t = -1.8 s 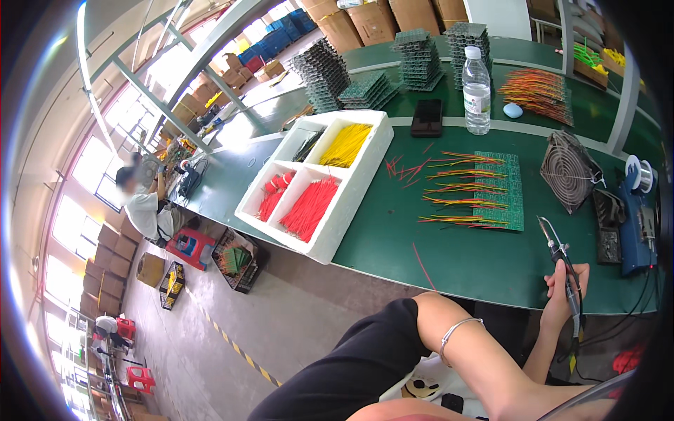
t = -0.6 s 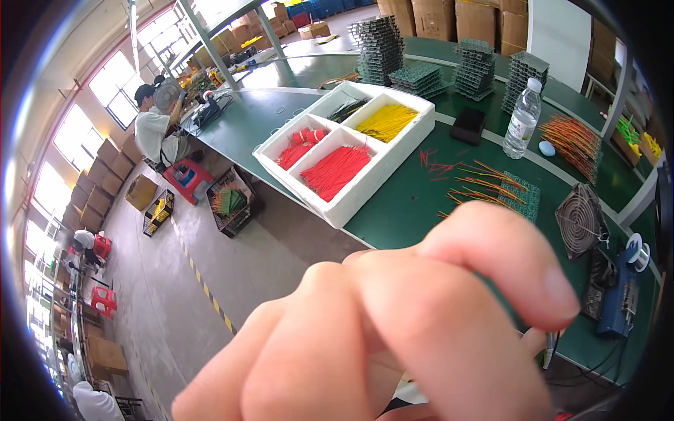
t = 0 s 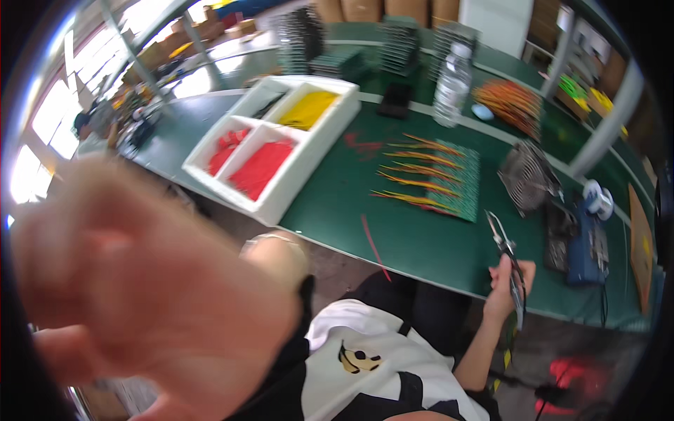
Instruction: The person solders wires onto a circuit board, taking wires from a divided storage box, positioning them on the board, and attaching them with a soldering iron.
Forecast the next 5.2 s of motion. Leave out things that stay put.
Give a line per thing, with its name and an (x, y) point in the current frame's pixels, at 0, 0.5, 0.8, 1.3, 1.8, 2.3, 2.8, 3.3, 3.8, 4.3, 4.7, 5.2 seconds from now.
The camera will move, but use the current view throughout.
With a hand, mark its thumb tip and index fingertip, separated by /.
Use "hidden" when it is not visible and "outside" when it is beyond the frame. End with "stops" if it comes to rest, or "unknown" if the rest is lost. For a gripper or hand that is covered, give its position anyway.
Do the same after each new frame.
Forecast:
single red wire: (375, 249) (375, 249) (375, 249) (375, 249) (375, 249) (375, 249) (376, 269) (259, 157) (259, 139) hidden hidden hidden
small bunch of red wires: hidden hidden hidden hidden hidden hidden hidden hidden hidden (261, 168) (257, 133) (463, 293)

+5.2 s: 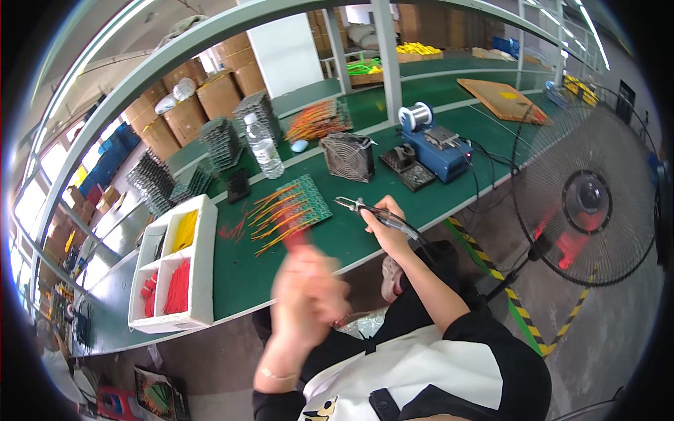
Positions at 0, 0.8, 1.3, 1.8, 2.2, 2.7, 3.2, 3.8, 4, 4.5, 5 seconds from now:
green circuit board panel with wires: (302, 203) (302, 203) (302, 203) (302, 203) (302, 203) (302, 203) (302, 203) (302, 203) (302, 203) (302, 206) (326, 232)
small bunch of red wires: (296, 242) hidden hidden (351, 306) hidden hidden hidden (357, 310) (341, 310) (282, 184) (307, 213)

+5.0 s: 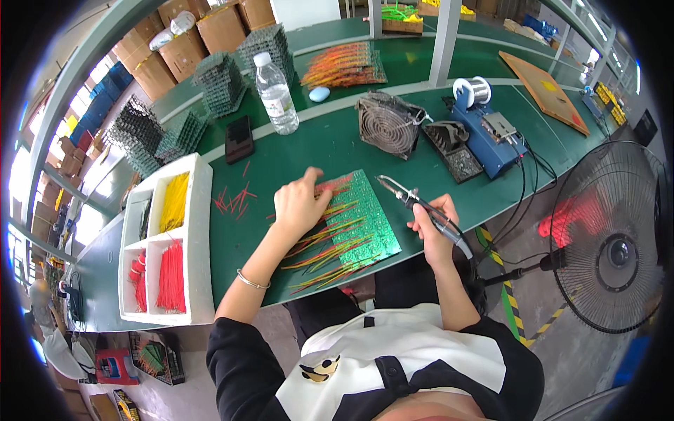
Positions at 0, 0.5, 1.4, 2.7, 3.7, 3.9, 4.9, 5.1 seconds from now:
soldering iron with solder feed tube: (423, 208) (421, 208) (422, 201) (407, 204) stops
small bunch of red wires: (332, 187) (333, 180) (326, 173) (324, 180) (325, 182) (326, 184) (331, 186) (332, 186)
right hand: (417, 204)/(427, 211) (416, 205)/(427, 211) (418, 199)/(428, 205) (400, 198)/(412, 206) stops

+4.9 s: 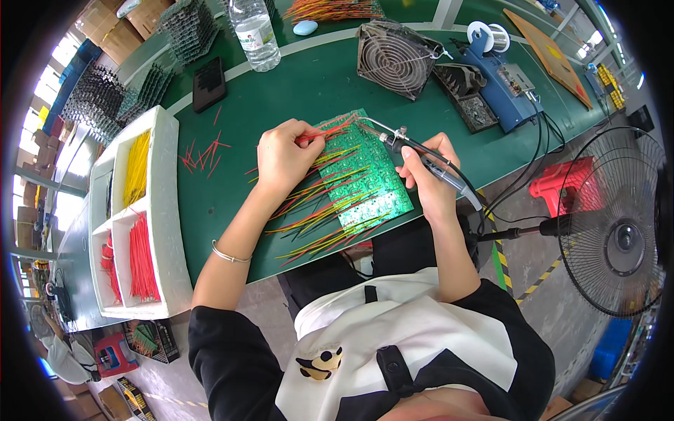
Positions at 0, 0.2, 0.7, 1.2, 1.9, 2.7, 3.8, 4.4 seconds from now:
soldering iron with solder feed tube: (413, 153) (414, 150) (410, 153) (412, 151) (412, 151) hidden (427, 149) (431, 159)
small bunch of red wires: (323, 129) (324, 130) (324, 130) (324, 129) (325, 128) (324, 126) (320, 124) (321, 145)

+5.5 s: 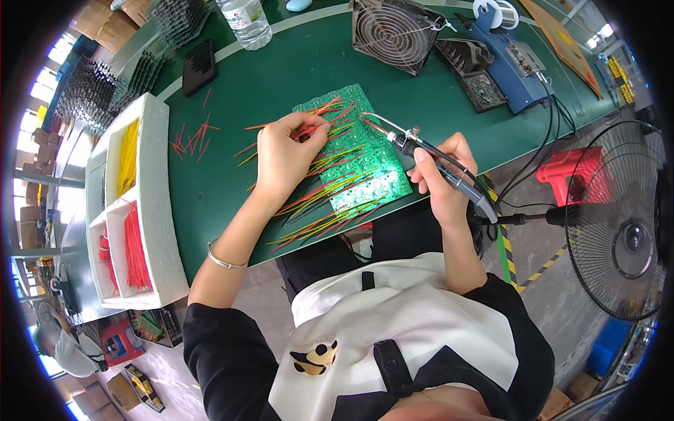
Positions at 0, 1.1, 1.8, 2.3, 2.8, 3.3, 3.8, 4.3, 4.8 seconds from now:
soldering iron with solder feed tube: (424, 156) (422, 157) (445, 154) (431, 160) (451, 159) (440, 168) (439, 171) (436, 178) (435, 177)
small bunch of red wires: (325, 125) (323, 123) (326, 121) (325, 120) (324, 158) (325, 146) stops
left hand: (322, 128)/(318, 127) (323, 128)/(322, 125) (325, 128)/(321, 124) (321, 125)/(319, 121) (308, 162)/(308, 158) (315, 152)/(315, 148) (318, 156)/(318, 150) stops
right hand: (417, 151)/(433, 159) (415, 152)/(433, 159) (446, 148)/(456, 159) (426, 155)/(442, 162) (448, 154)/(462, 164) (437, 161)/(453, 171) (435, 167)/(451, 175) (431, 175)/(449, 180) (433, 173)/(449, 179)

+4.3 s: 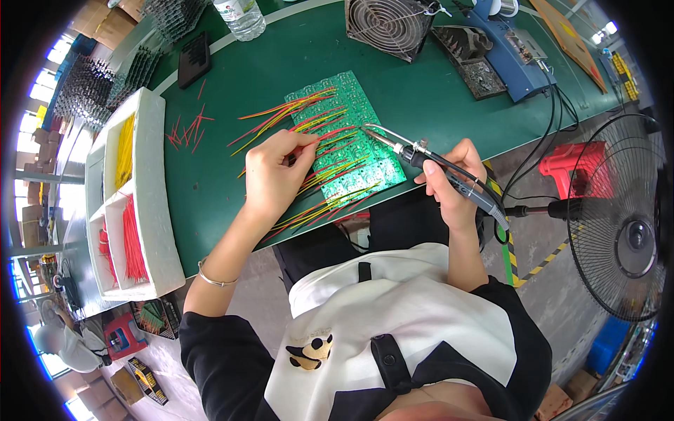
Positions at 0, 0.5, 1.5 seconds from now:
soldering iron with solder feed tube: (432, 165) (430, 164) (446, 159)
small bunch of red wires: (321, 137) (320, 137) (255, 153)
left hand: (312, 146)/(312, 138) (312, 147)/(312, 139) (252, 166)/(252, 158)
right hand: (426, 162)/(445, 168) (428, 161)/(445, 167) (445, 154)/(456, 165)

